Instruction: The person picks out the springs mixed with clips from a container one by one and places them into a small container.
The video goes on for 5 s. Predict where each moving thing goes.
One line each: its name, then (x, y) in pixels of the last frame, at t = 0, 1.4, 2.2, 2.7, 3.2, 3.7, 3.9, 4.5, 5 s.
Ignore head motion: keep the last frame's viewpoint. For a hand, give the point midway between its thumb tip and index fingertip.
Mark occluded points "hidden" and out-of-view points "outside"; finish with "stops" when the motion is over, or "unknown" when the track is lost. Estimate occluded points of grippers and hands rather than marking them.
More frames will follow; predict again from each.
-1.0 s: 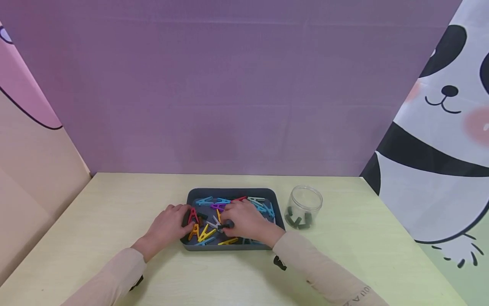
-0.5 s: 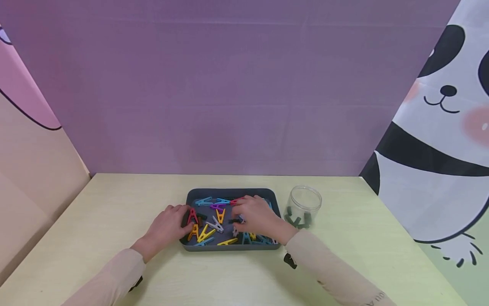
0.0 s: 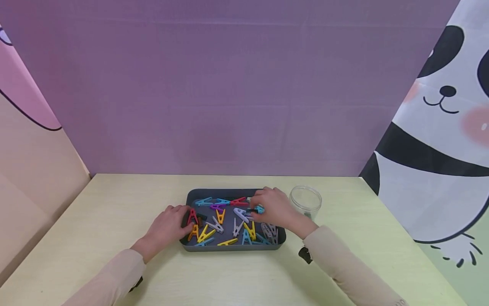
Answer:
black coil spring: (252, 210) (299, 193) (299, 197) hidden hidden hidden hidden hidden hidden
right hand: (261, 210) (307, 193) (306, 198) (307, 197) (307, 192) (299, 186) (291, 187) (270, 191) unknown

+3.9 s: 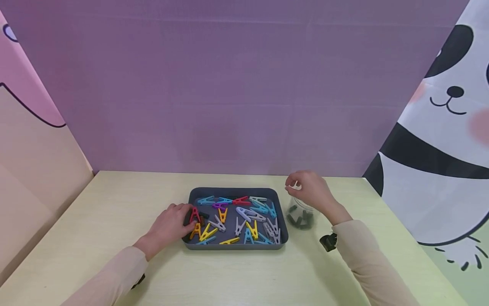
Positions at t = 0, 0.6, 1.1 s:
right hand: (294, 187) (273, 191) unknown

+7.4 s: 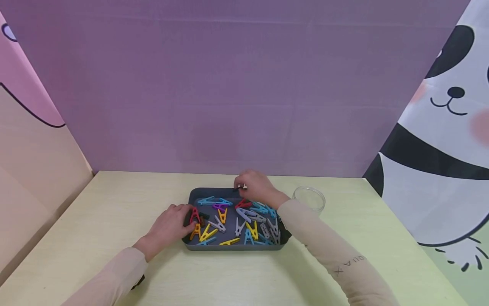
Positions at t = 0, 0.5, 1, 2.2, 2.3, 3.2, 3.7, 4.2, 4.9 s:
black coil spring: (240, 188) (251, 186) (275, 188) (303, 198) (303, 199) hidden hidden hidden hidden
right hand: (247, 190) (261, 187) (283, 188) (312, 196) (312, 197) (311, 198) (311, 196) (306, 187) (279, 189)

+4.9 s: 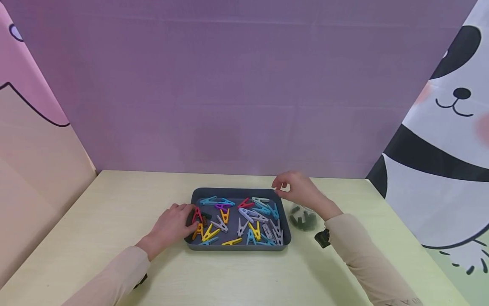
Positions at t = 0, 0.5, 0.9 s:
right hand: (282, 189) (262, 200) unknown

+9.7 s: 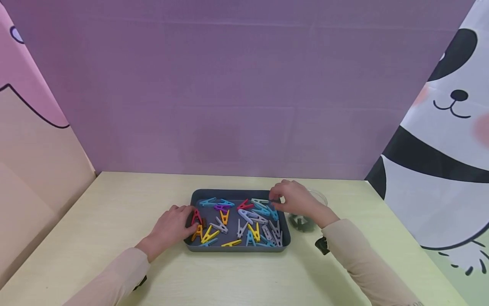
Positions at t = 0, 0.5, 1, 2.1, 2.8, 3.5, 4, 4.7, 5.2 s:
black coil spring: (204, 223) (204, 223) (204, 223) (204, 223) (205, 222) (204, 220) (204, 220) (219, 212) (241, 205)
right hand: (280, 202) (261, 210) (245, 211) (220, 216) (216, 219) (216, 221) (217, 219) (231, 213) (252, 207)

